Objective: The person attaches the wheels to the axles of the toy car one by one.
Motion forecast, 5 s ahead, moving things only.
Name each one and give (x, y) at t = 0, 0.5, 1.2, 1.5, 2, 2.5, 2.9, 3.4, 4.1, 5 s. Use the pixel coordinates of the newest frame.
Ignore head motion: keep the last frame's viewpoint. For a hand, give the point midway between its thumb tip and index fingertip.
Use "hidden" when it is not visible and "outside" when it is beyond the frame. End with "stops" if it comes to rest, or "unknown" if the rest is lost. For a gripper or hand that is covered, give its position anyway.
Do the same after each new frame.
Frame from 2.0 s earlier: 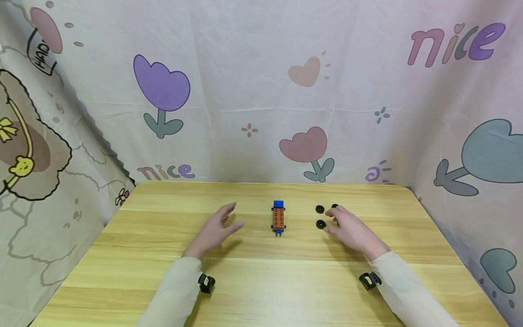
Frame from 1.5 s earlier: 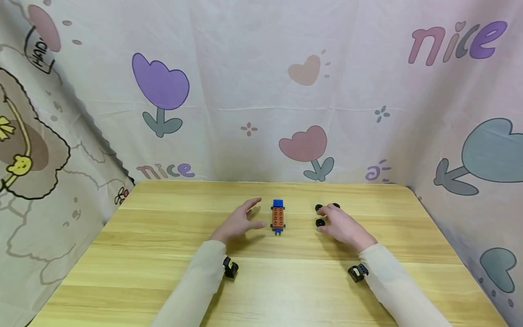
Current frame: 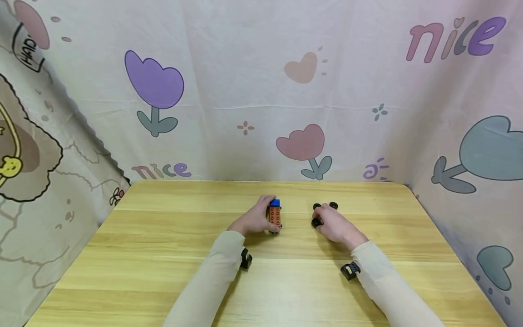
small black toy wheel: (316, 223) (312, 220) (305, 219) (303, 220) (296, 221) (291, 224) stops
right hand: (312, 225) (308, 222) (299, 223) (297, 223) (291, 224) (285, 228) (282, 229) (281, 230) (284, 226) (286, 225)

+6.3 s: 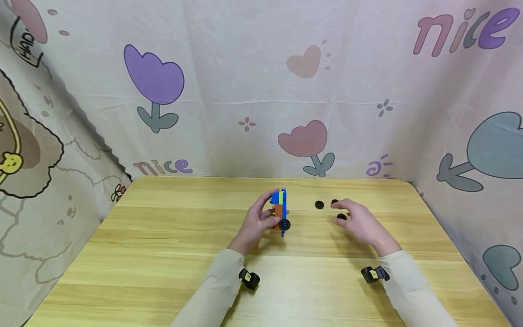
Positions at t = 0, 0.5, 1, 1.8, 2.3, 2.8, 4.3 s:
small black toy wheel: (342, 217) (342, 217) (342, 217) (341, 217) (340, 217) (335, 215) (319, 210)
right hand: (330, 213) (338, 215) (336, 218) (335, 220) (335, 219) (330, 217) (313, 214)

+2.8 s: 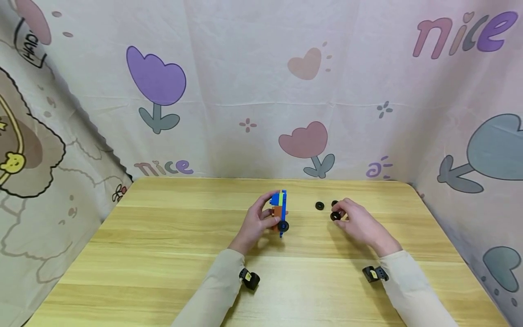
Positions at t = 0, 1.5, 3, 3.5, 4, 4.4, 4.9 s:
blue and orange toy car: (279, 212) (283, 216) (285, 218) (286, 220) stops
small black toy wheel: (284, 226) (287, 231) (289, 234) (291, 234) (291, 236) stops
small black toy wheel: (336, 215) (319, 211) (295, 210) (293, 208) (293, 208) stops
right hand: (331, 218) (313, 214) (289, 213) (289, 211) (287, 212) (284, 213) (287, 209)

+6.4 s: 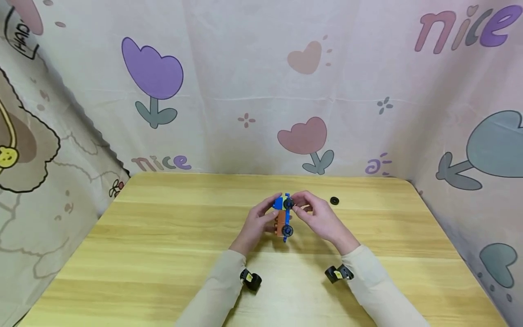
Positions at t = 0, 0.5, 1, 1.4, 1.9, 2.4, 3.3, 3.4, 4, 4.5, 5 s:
blue and orange toy car: (283, 217) (280, 211) (281, 209) (282, 208) (284, 208) (288, 207) (290, 210) (290, 210) (290, 215) (289, 221) (287, 222)
small black toy wheel: (288, 231) (288, 223) (292, 217) (294, 211) (298, 207) (300, 202) (301, 200) (300, 200) hidden hidden (295, 208)
small black toy wheel: (288, 203) (284, 196) (280, 193) (278, 191) (278, 192) (278, 195) (277, 204) hidden hidden hidden (295, 231)
left hand: (276, 203) (270, 198) (268, 199) (267, 199) (269, 198) (274, 204) (278, 213) (279, 214) (282, 218) stops
right hand: (287, 205) (286, 214) (284, 221) (288, 216) (294, 211) (299, 207) (304, 203) (304, 204) (300, 203) (298, 204) (291, 211)

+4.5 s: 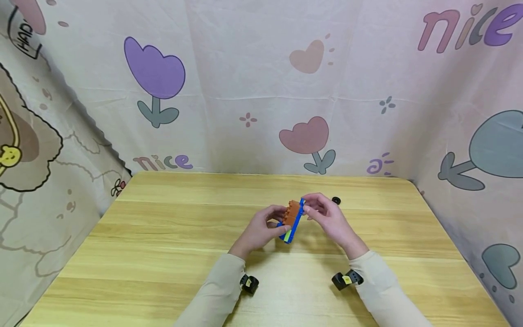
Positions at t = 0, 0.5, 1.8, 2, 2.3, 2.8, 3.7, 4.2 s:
right hand: (299, 204) (292, 211) (316, 203) (317, 202) (315, 201) (315, 202) (314, 204) (314, 206)

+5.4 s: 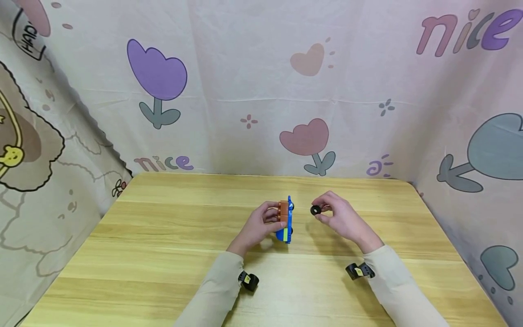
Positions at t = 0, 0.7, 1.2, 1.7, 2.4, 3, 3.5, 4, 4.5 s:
small black toy wheel: (315, 210) (314, 212) (310, 213) (303, 214) (296, 214) (295, 214) (292, 216) stops
right hand: (310, 212) (308, 215) (305, 216) (297, 217) (290, 218) (288, 217) stops

